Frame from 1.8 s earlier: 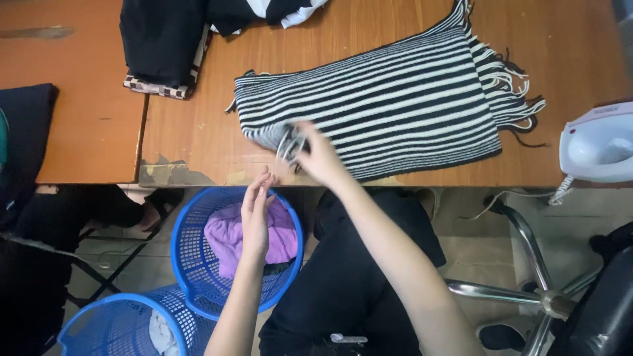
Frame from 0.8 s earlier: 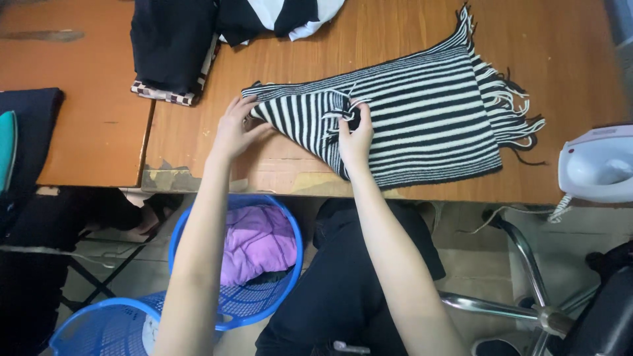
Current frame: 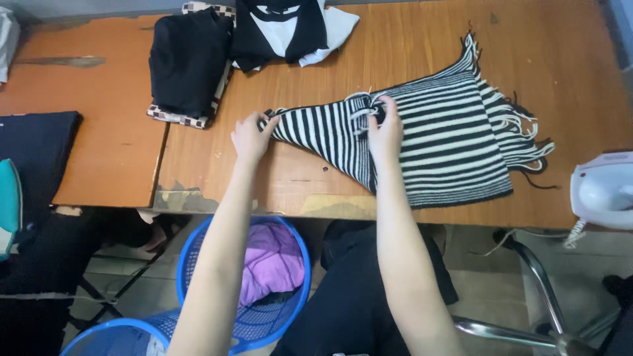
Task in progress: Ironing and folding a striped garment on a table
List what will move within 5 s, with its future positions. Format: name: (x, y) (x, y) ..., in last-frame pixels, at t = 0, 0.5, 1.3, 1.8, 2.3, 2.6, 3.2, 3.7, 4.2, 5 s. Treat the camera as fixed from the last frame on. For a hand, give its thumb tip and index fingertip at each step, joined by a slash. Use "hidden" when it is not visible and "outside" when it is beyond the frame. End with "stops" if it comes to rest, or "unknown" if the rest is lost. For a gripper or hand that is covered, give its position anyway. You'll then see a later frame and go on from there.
black-and-white striped fringed scarf: (405, 140) (413, 146) (396, 145) (400, 143) (403, 142) (394, 144) (394, 140) (377, 157) (347, 162) (351, 157)
left hand: (278, 118)/(265, 122) (277, 122)/(267, 125) (276, 121)/(266, 125) (272, 119)/(265, 124) (266, 119)/(263, 117) (266, 122)/(259, 120) (273, 204)/(265, 199) (274, 221)/(264, 208) (333, 216)/(328, 192) (308, 181)/(300, 162)
right hand: (370, 117)/(381, 97) (389, 117)/(387, 102) (339, 119)/(350, 106) (358, 117)/(373, 104) (362, 116)/(376, 98) (304, 146)/(326, 111) (302, 143)/(302, 114) (292, 169)/(293, 147) (353, 143)/(359, 133) (342, 152)/(359, 129)

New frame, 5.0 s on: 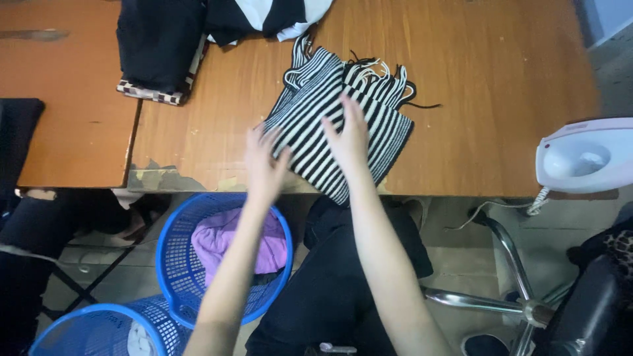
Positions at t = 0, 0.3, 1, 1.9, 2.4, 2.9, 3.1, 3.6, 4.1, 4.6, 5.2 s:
black-and-white striped fringed scarf: (331, 124) (340, 114) (348, 118) (367, 126) (373, 119) (372, 118) (374, 120) (371, 121) (368, 125) (360, 132) (354, 134)
left hand: (289, 148)/(280, 129) (284, 138)/(276, 127) (316, 151)/(303, 144) (350, 187)/(346, 173) (357, 177)/(357, 153) (310, 98)/(308, 83) (360, 115)/(351, 89) (356, 103)/(357, 97) (348, 127)/(336, 105) (324, 143)/(311, 129) (301, 135)/(298, 114)
right hand: (322, 119)/(339, 96) (306, 141)/(326, 115) (399, 164)/(388, 141) (412, 108)/(432, 85) (371, 155)/(394, 121) (368, 163)/(395, 122) (369, 161)/(395, 122) (371, 159)/(398, 124) (372, 160)/(396, 124) (365, 167)/(390, 127) (445, 132)/(470, 112)

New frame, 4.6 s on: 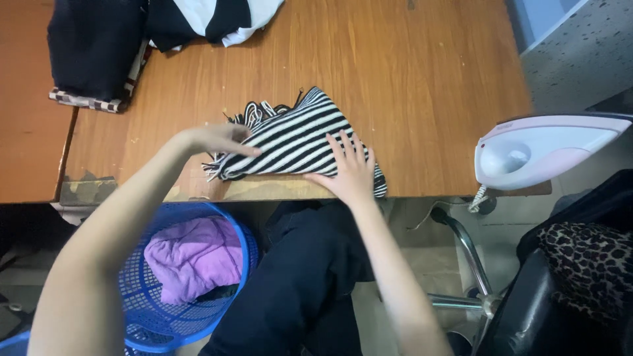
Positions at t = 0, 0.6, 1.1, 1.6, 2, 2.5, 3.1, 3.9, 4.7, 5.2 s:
black-and-white striped fringed scarf: (299, 140) (294, 143) (297, 138) (283, 119) (286, 123) (283, 130) (281, 123) (271, 127) (315, 124) (306, 134)
left hand: (260, 153)/(252, 139) (238, 145)/(235, 124) (283, 164)/(296, 135) (265, 103)/(257, 100) (299, 168)/(294, 124) (181, 97)/(165, 74) (225, 90)/(215, 77) (230, 141)/(224, 136) (278, 161)/(268, 136) (236, 179)/(243, 159)
right hand: (305, 177)/(327, 135) (383, 139)/(406, 119) (383, 140)/(406, 122) (385, 138)/(408, 122) (385, 140)/(407, 124) (387, 139)/(408, 122) (386, 140)/(408, 124) (385, 139)/(407, 124) (430, 144)/(449, 135) (353, 164)/(363, 131)

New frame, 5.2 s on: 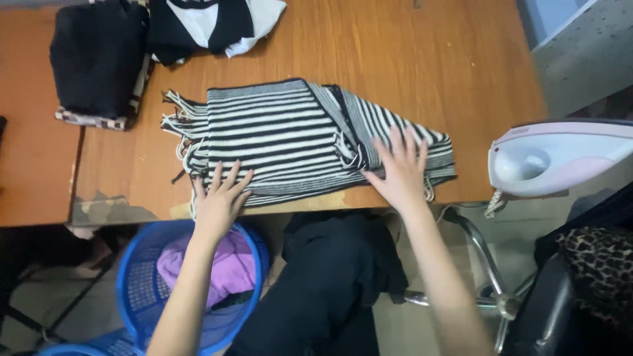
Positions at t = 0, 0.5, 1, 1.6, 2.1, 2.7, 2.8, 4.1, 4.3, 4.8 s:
black-and-white striped fringed scarf: (316, 144) (293, 137) (293, 141) (295, 141) (294, 144) (293, 150) (298, 148) (294, 143) stops
left hand: (248, 193)/(254, 172) (228, 192)/(229, 170) (216, 206)/(211, 187) (200, 213)/(190, 195) (199, 214)/(190, 198) (194, 212)/(189, 199) (192, 205)/(185, 198) (341, 164)/(342, 158) (344, 163)/(344, 159) (346, 172)/(343, 165)
right hand: (365, 173)/(374, 140) (352, 126)/(362, 93) (372, 191)/(381, 150) (470, 202)/(468, 187) (415, 189)/(437, 173) (449, 239)/(451, 229) (415, 226)/(423, 218) (395, 200)/(397, 183) (395, 182)/(404, 164) (410, 184)/(415, 179)

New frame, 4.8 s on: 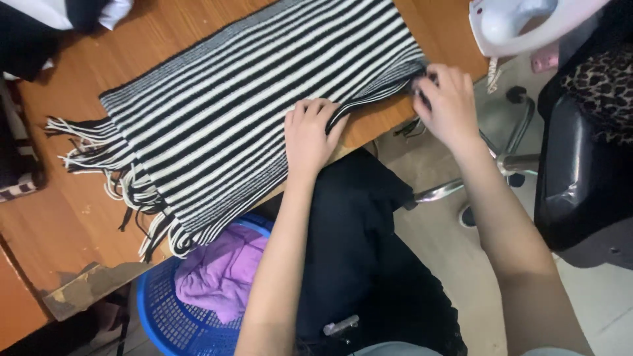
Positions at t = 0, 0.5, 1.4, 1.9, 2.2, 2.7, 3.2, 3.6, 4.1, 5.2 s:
left hand: (346, 115)/(338, 108) (355, 121)/(341, 113) (335, 109)/(333, 107) stops
right hand: (415, 95)/(419, 87) (413, 112)/(418, 86) (393, 111)/(397, 84) (406, 140)/(402, 124) (411, 150)/(407, 137) (366, 151)/(365, 146) (414, 121)/(444, 92) (442, 78)/(444, 60) (453, 68)/(431, 85) (406, 124)/(406, 119)

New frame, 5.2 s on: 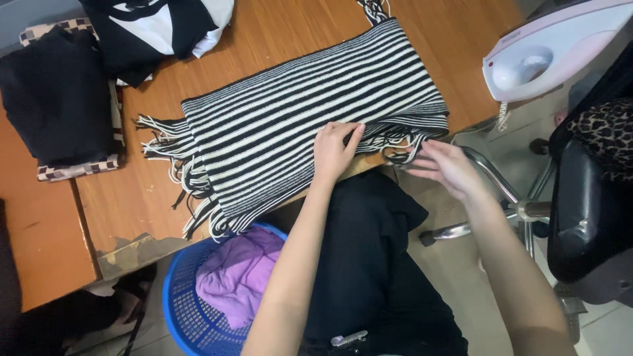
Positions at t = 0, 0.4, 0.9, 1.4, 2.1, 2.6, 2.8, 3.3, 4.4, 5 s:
black-and-white striped fringed scarf: (312, 119) (311, 119) (312, 119) (312, 120) (311, 119) (312, 118) (313, 118) (315, 117) (322, 112) (331, 107)
left hand: (362, 128)/(362, 128) (363, 129)/(363, 128) (363, 128)/(363, 128) (364, 128)/(363, 129) (363, 129)/(362, 129) (371, 138)/(366, 132) (363, 149)/(365, 133) (353, 151)/(366, 131) (255, 221)/(243, 202) (231, 226)/(205, 210)
right hand: (419, 141)/(421, 141) (420, 151)/(415, 142) (418, 154)/(426, 151) (410, 152)/(418, 150) (419, 146)/(425, 143) (437, 126)/(441, 96) (446, 127)/(440, 93) (452, 114)/(444, 84) (388, 103)/(393, 70) (402, 87)/(408, 68)

